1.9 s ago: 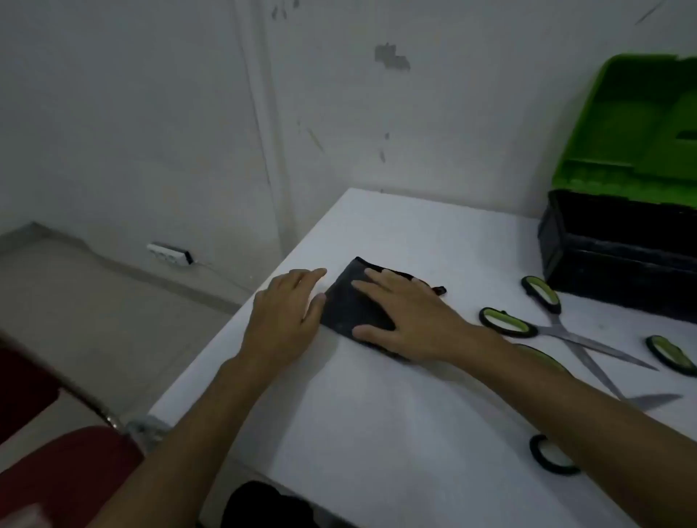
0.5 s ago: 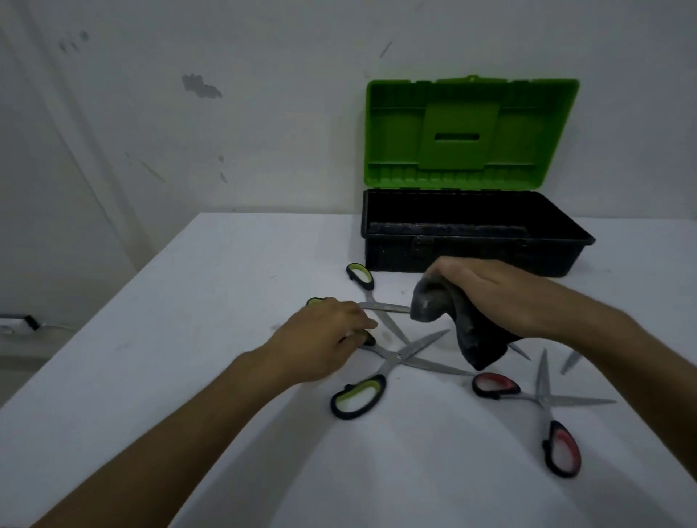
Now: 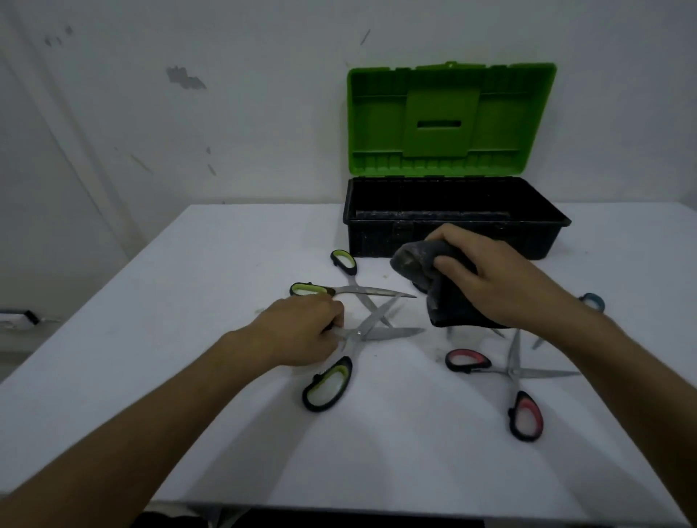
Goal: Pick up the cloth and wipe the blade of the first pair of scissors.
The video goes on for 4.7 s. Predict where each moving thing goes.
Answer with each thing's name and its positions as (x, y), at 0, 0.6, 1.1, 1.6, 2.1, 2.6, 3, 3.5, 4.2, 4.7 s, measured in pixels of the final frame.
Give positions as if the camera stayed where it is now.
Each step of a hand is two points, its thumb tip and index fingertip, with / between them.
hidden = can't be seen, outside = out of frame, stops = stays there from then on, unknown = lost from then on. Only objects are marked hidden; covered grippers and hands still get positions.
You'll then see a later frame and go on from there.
dark gray cloth: (444, 283) (399, 235) (392, 174) (398, 169) (386, 169) (426, 147) (388, 158) (382, 161) (405, 155) (428, 158)
large green-and-black scissors: (357, 334) (332, 237) (356, 181) (367, 178) (351, 167) (360, 184) (349, 176) (355, 176) stops
left hand: (333, 331)/(337, 326) (335, 247)/(332, 270) (357, 185)/(355, 209) (375, 180)/(363, 209) (357, 167)/(348, 197) (365, 182)/(353, 213) (358, 175)/(342, 208) (364, 174)/(348, 207) stops
right hand: (434, 256)/(421, 259) (370, 248)/(407, 212) (390, 162)/(376, 163) (378, 172)/(391, 153) (374, 174)/(366, 134) (415, 151)/(411, 122) (376, 166)/(363, 139) (370, 193)/(358, 151) (395, 176)/(389, 141) (406, 165)/(420, 100)

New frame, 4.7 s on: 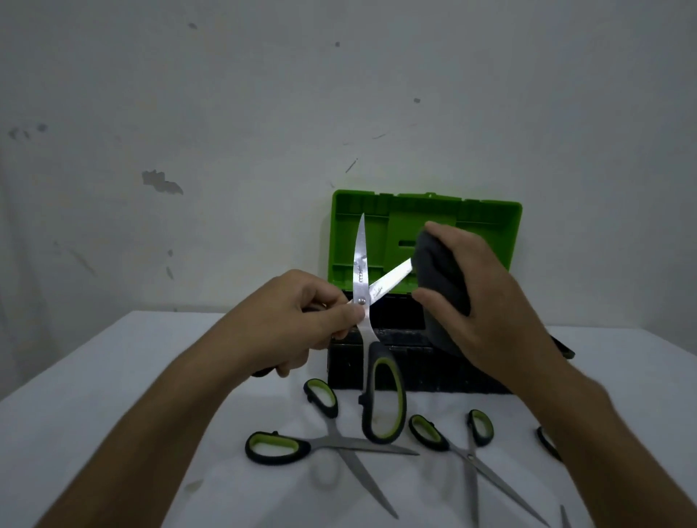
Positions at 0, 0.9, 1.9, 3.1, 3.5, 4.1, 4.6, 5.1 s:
dark gray cloth: (440, 283) (403, 284) (432, 281) (449, 295) (452, 304) (471, 291) (472, 291) (471, 300)
large green-and-black scissors: (362, 302) (359, 298) (358, 310) (390, 365) (392, 368) (403, 384) (398, 369) (388, 336)
left hand: (368, 303)/(340, 340) (369, 297)/(350, 332) (373, 314)/(342, 349) (398, 365)/(370, 399) (398, 369)/(370, 406) (410, 385)/(376, 420) (406, 369)/(374, 405) (394, 340)/(362, 376)
right hand: (413, 290)/(428, 223) (400, 295)/(390, 257) (423, 294)/(419, 261) (431, 309)/(417, 268) (432, 311)/(420, 272) (446, 298)/(436, 256) (451, 296)/(439, 258) (447, 312)/(434, 281)

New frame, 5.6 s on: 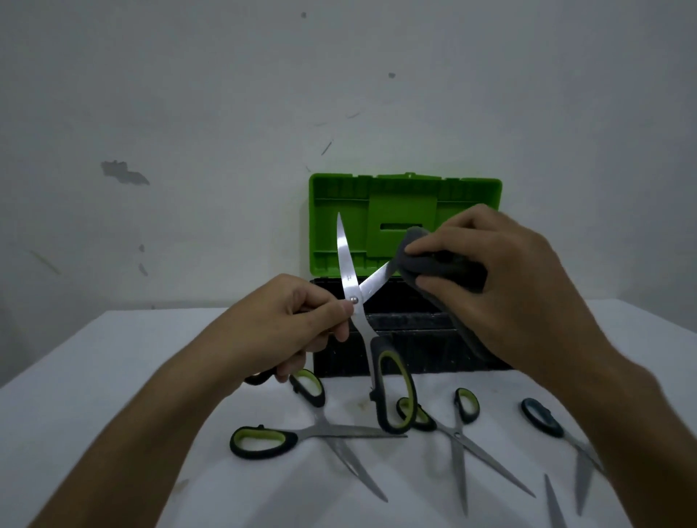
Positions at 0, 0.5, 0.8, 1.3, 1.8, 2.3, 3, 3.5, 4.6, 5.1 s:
dark gray cloth: (438, 270) (421, 282) (383, 307) (387, 303) (412, 293) (413, 297) (380, 310) (436, 276) (430, 281) (489, 278)
large green-and-black scissors: (354, 300) (358, 299) (368, 322) (368, 314) (354, 288) (368, 306) (367, 324) (369, 299) (369, 307) (368, 305)
left hand: (357, 302)/(343, 347) (350, 301)/(355, 340) (346, 317)/(350, 297) (354, 317)/(340, 288) (327, 285)/(341, 303) (331, 273)/(348, 313) (335, 282)/(342, 315) (371, 315)/(362, 331) (390, 318)/(344, 354) (357, 302)/(358, 321)
right hand: (418, 284)/(409, 247) (398, 295)/(387, 255) (367, 321)/(348, 293) (368, 312)/(352, 291) (392, 300)/(376, 275) (391, 302)/(374, 278) (359, 313)/(343, 293) (416, 277)/(407, 246) (408, 288)/(391, 261) (464, 250)/(454, 215)

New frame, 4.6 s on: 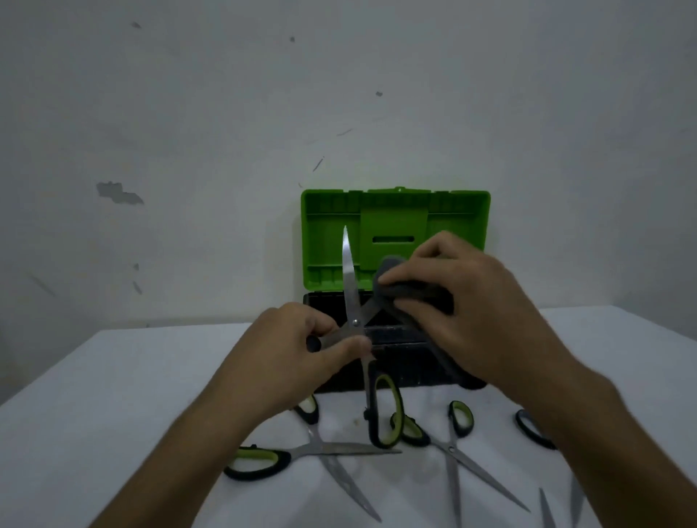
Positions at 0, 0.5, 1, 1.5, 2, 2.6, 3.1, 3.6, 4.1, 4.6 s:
dark gray cloth: (416, 296) (471, 294) (390, 314) (412, 303) (390, 321) (400, 306) (414, 292) (412, 295) (388, 330) (402, 344)
large green-and-black scissors: (356, 323) (357, 320) (349, 304) (358, 311) (367, 309) (355, 318) (344, 307) (330, 299) (329, 308) (321, 295)
left hand: (376, 334)/(333, 371) (346, 318)/(347, 337) (347, 313)/(352, 323) (354, 321)/(359, 330) (352, 321)/(358, 313) (347, 322)/(350, 317) (335, 309)/(339, 307) (320, 305)/(325, 299) (321, 309)/(326, 305) (310, 296)/(317, 291)
right hand: (395, 303)/(377, 277) (446, 267)/(435, 233) (373, 319)/(355, 292) (388, 310)/(368, 283) (371, 326)/(349, 301) (386, 305)/(372, 284) (402, 292)/(393, 268) (397, 293)/(388, 264) (367, 328)/(341, 301) (379, 336)/(349, 312)

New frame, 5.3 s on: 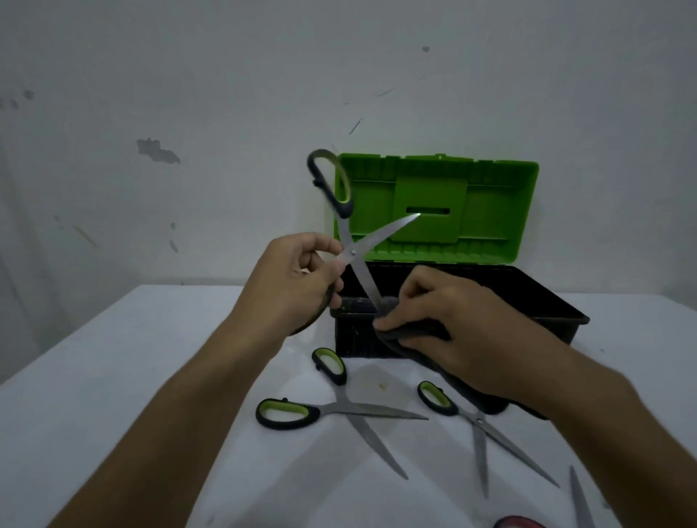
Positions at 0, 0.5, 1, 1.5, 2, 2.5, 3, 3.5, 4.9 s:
dark gray cloth: (425, 343) (421, 316) (440, 297) (461, 283) (508, 281) (503, 300) (503, 286) (473, 276) (488, 280)
large green-and-black scissors: (353, 253) (374, 269) (368, 276) (391, 289) (378, 277) (351, 263) (362, 253) (360, 281) (392, 283)
left hand: (340, 257)/(347, 255) (360, 271)/(367, 274) (354, 278)/(358, 286) (381, 288)/(384, 295) (376, 290)/(353, 277) (347, 285)/(350, 250) (358, 262)/(377, 271) (387, 296)/(380, 282) (404, 279)/(387, 291)
right hand: (393, 337)/(366, 321) (395, 310)/(373, 288) (415, 291)/(392, 264) (444, 273)/(427, 253) (491, 264)/(474, 242) (471, 268)/(452, 246) (472, 248)/(455, 217) (446, 257)/(435, 225) (463, 257)/(457, 248)

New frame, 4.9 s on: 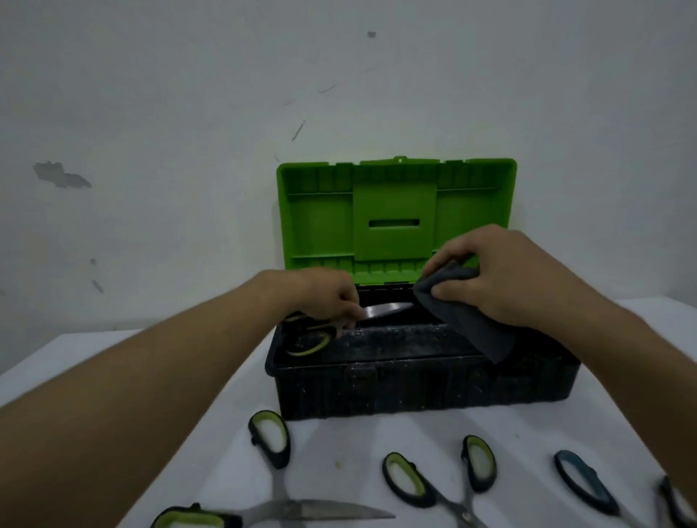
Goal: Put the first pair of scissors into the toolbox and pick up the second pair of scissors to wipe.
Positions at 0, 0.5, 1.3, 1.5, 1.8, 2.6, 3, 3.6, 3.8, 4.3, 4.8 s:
dark gray cloth: (463, 314) (464, 335) outside outside outside (309, 524) outside (299, 524) (324, 502) (354, 493) (338, 493)
large green-and-black scissors: (351, 317) (336, 341) (336, 341) (336, 341) (336, 341) hidden hidden hidden hidden hidden hidden
large green-and-black scissors: (281, 509) (281, 509) (270, 506) (266, 509) (259, 511) (259, 501) (260, 491) (252, 486) (251, 473) (240, 467) (244, 490)
left hand: (365, 311)/(345, 328) (365, 310)/(362, 313) (244, 514)/(254, 493) (242, 516)/(248, 504) (238, 519)/(225, 527) outside (234, 524)/outside (232, 527)/(231, 526) (231, 515)/(230, 514) (220, 518)/(219, 512) outside
right hand: (429, 284)/(420, 273) (424, 303)/(416, 295) (289, 524)/(293, 475) outside/(295, 476) outside/(289, 466) outside/(283, 496) outside/(283, 505) outside/(272, 506) outside/(300, 484) (369, 513)/(335, 462) (342, 527)/(316, 462)

